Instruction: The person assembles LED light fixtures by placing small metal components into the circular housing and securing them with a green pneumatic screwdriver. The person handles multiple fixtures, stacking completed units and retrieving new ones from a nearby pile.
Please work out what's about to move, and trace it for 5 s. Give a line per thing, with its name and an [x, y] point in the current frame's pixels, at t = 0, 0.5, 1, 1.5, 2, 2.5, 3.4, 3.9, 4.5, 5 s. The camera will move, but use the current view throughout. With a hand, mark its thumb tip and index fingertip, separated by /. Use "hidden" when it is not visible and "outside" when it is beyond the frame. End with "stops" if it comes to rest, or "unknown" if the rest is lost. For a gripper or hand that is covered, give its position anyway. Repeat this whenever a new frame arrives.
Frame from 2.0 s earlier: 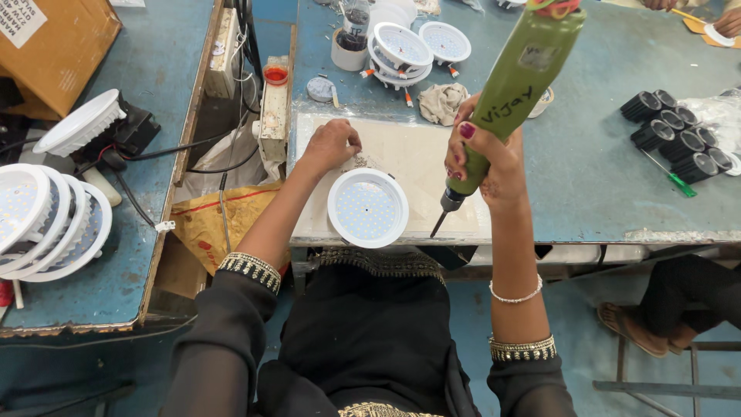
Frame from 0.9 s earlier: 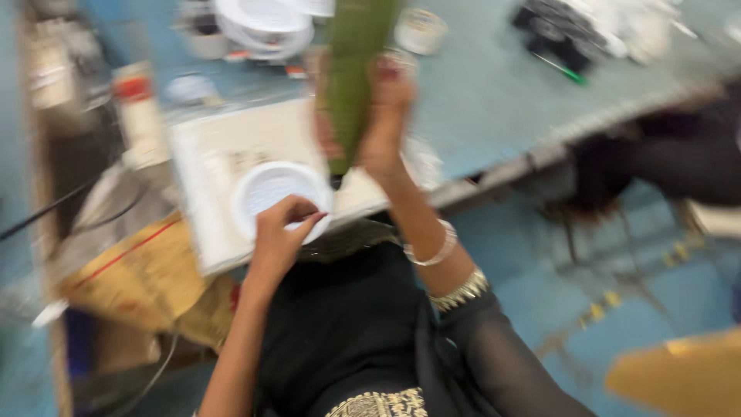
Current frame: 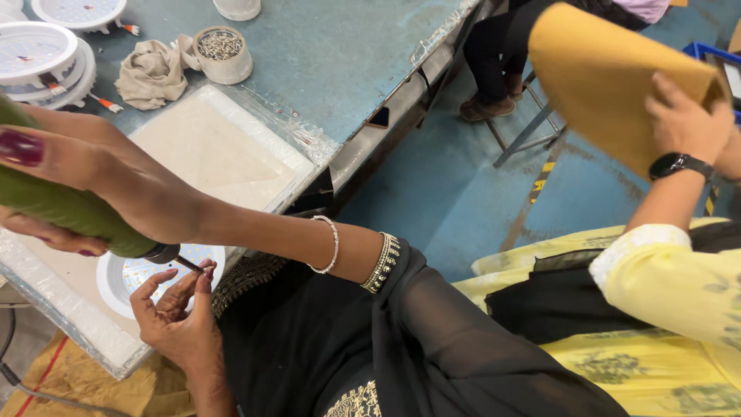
green pneumatic screwdriver: [35, 185] [8, 133] [142, 123] [168, 127] [176, 132] [172, 122] [164, 122] [169, 126] [167, 128] [147, 103]
left hand: [204, 273]/[173, 276] [207, 265]/[179, 263] [177, 259]/[144, 236] [156, 265]/[151, 263] [153, 264]/[150, 262] [141, 223]/[139, 221] [165, 211]/[162, 211] [160, 206]/[155, 205] [165, 202]/[160, 204] [224, 270]/[206, 264]
right hand: [46, 156]/[4, 187] [71, 147]/[57, 177] [172, 126]/[120, 146] [198, 132]/[145, 146] [205, 142]/[158, 152] [203, 128]/[155, 144] [194, 127]/[158, 152] [197, 135]/[156, 156] [196, 137]/[155, 157] [212, 88]/[137, 147]

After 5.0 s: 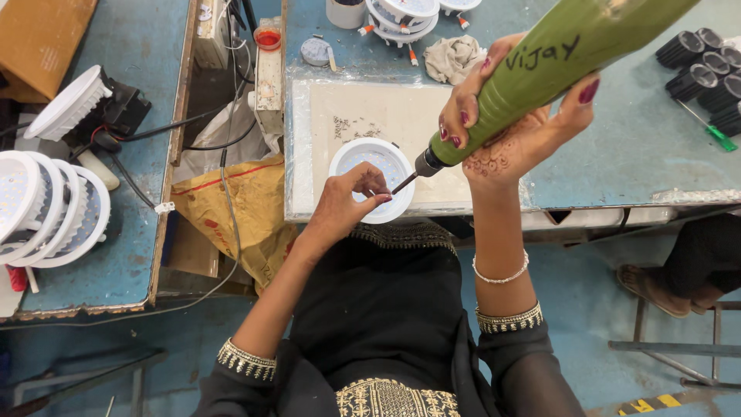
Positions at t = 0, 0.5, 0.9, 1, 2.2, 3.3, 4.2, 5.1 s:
green pneumatic screwdriver: [544, 64] [542, 64] [519, 78] [513, 83] [491, 138] [490, 142] [520, 86] [568, 61]
left hand: [387, 198]/[379, 183] [389, 199]/[377, 182] [385, 199]/[372, 176] [381, 195]/[364, 169] [343, 149]/[334, 167] [354, 175]/[336, 153] [353, 120]/[351, 115] [388, 187]/[381, 176]
right hand: [608, 87]/[491, 82] [624, 80]/[488, 78] [568, 102]/[468, 94] [558, 109]/[464, 99] [509, 162]/[448, 139] [506, 174]/[447, 143] [552, 113]/[471, 101] [616, 99]/[503, 88]

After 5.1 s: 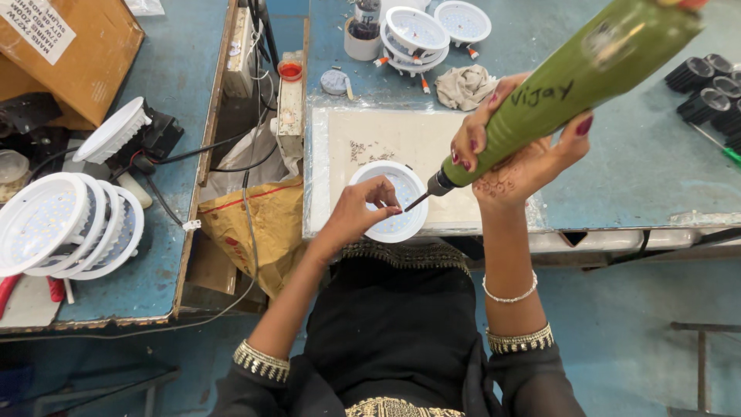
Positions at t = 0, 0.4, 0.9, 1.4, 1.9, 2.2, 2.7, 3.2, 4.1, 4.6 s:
green pneumatic screwdriver: [553, 90] [545, 95] [541, 96] [475, 85] [467, 80] [468, 81] [467, 86] [469, 82] [458, 88] [456, 89]
left hand: [397, 210]/[390, 200] [392, 221]/[384, 208] [391, 222]/[377, 207] [355, 179]/[341, 183] [356, 187]/[353, 194] stops
right hand: [600, 122]/[497, 116] [604, 121]/[492, 114] [602, 124]/[486, 117] [504, 103]/[442, 90] [486, 99]/[435, 87] [486, 101]/[434, 89] [488, 105]/[436, 93] [487, 103]/[436, 89] [479, 106]/[429, 93] [475, 104]/[427, 89]

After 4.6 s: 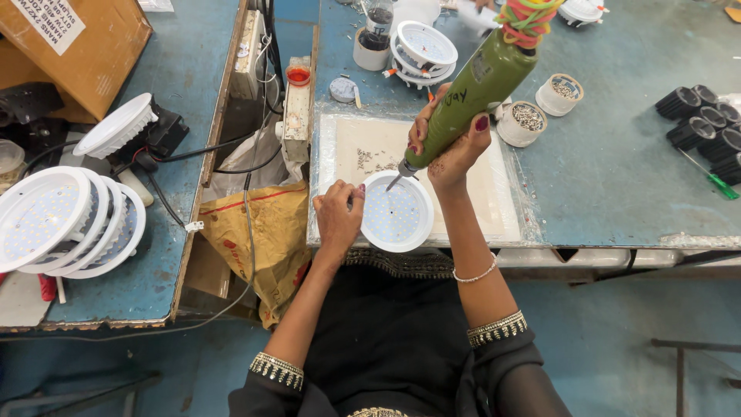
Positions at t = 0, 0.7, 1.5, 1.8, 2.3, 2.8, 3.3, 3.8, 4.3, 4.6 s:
green pneumatic screwdriver: [470, 100] [477, 93] [489, 96] [489, 97] [485, 98] [488, 103] [521, 79] [507, 83] [503, 86] [510, 85]
left hand: [361, 187]/[357, 198] [359, 156]/[359, 153] [366, 154]/[363, 150] [365, 152]/[365, 150] [372, 153]/[364, 149] [372, 143]/[366, 142] [378, 190]/[378, 185] [384, 207]/[377, 183] stops
right hand: [489, 115]/[440, 98] [497, 110]/[445, 95] [509, 113]/[454, 101] [508, 116]/[454, 103] [504, 115]/[450, 104] [509, 119]/[454, 109] [564, 95]/[480, 94] [556, 100]/[464, 99] [551, 107]/[463, 102] [563, 104]/[469, 98]

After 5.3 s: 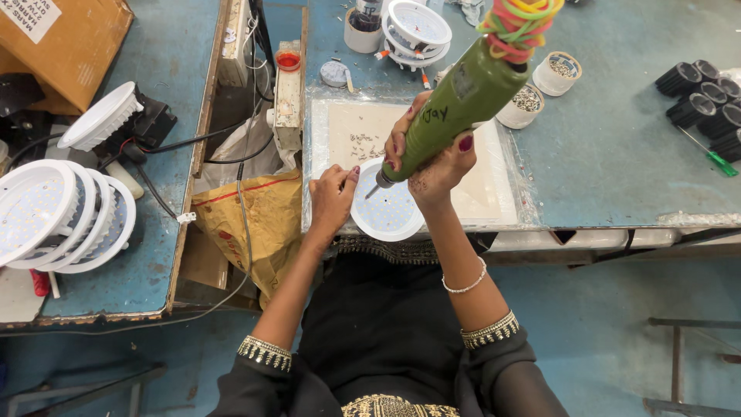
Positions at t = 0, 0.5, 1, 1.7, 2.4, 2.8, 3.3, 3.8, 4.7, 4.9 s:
green pneumatic screwdriver: [453, 111] [448, 116] [441, 133] [503, 147] [502, 157] [492, 190] [505, 164] [521, 121] [517, 124] [519, 132]
right hand: [473, 133]/[416, 114] [468, 139]/[411, 121] [456, 155]/[403, 136] [522, 170]/[461, 152] [519, 180]/[462, 156] [431, 181]/[453, 172] [439, 169]/[459, 159] [464, 129]/[478, 119] [462, 138]/[480, 122] [465, 140]/[482, 128]

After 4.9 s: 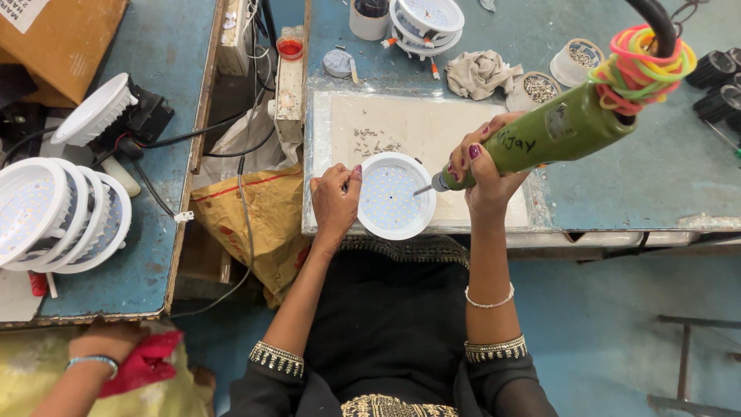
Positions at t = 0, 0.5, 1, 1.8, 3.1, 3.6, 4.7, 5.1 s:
green pneumatic screwdriver: [535, 137] [529, 144] [500, 94] [496, 84] outside [460, 9] stops
beige cloth rag: [479, 74] [479, 74] [479, 74] [479, 74] [479, 74] [479, 74] [453, 220] [488, 255]
left hand: [360, 170]/[357, 185] [361, 170]/[357, 186] [363, 173]/[358, 188] [363, 172]/[358, 188] [342, 169]/[341, 177] [338, 172]/[334, 162] [430, 211]/[435, 192] [452, 220]/[452, 216]
right hand: [475, 145]/[494, 131] [461, 154]/[481, 138] [438, 114]/[458, 91] [438, 97]/[456, 85] outside [462, 26]/[481, 0] [441, 219]/[430, 192] [460, 233]/[467, 221]

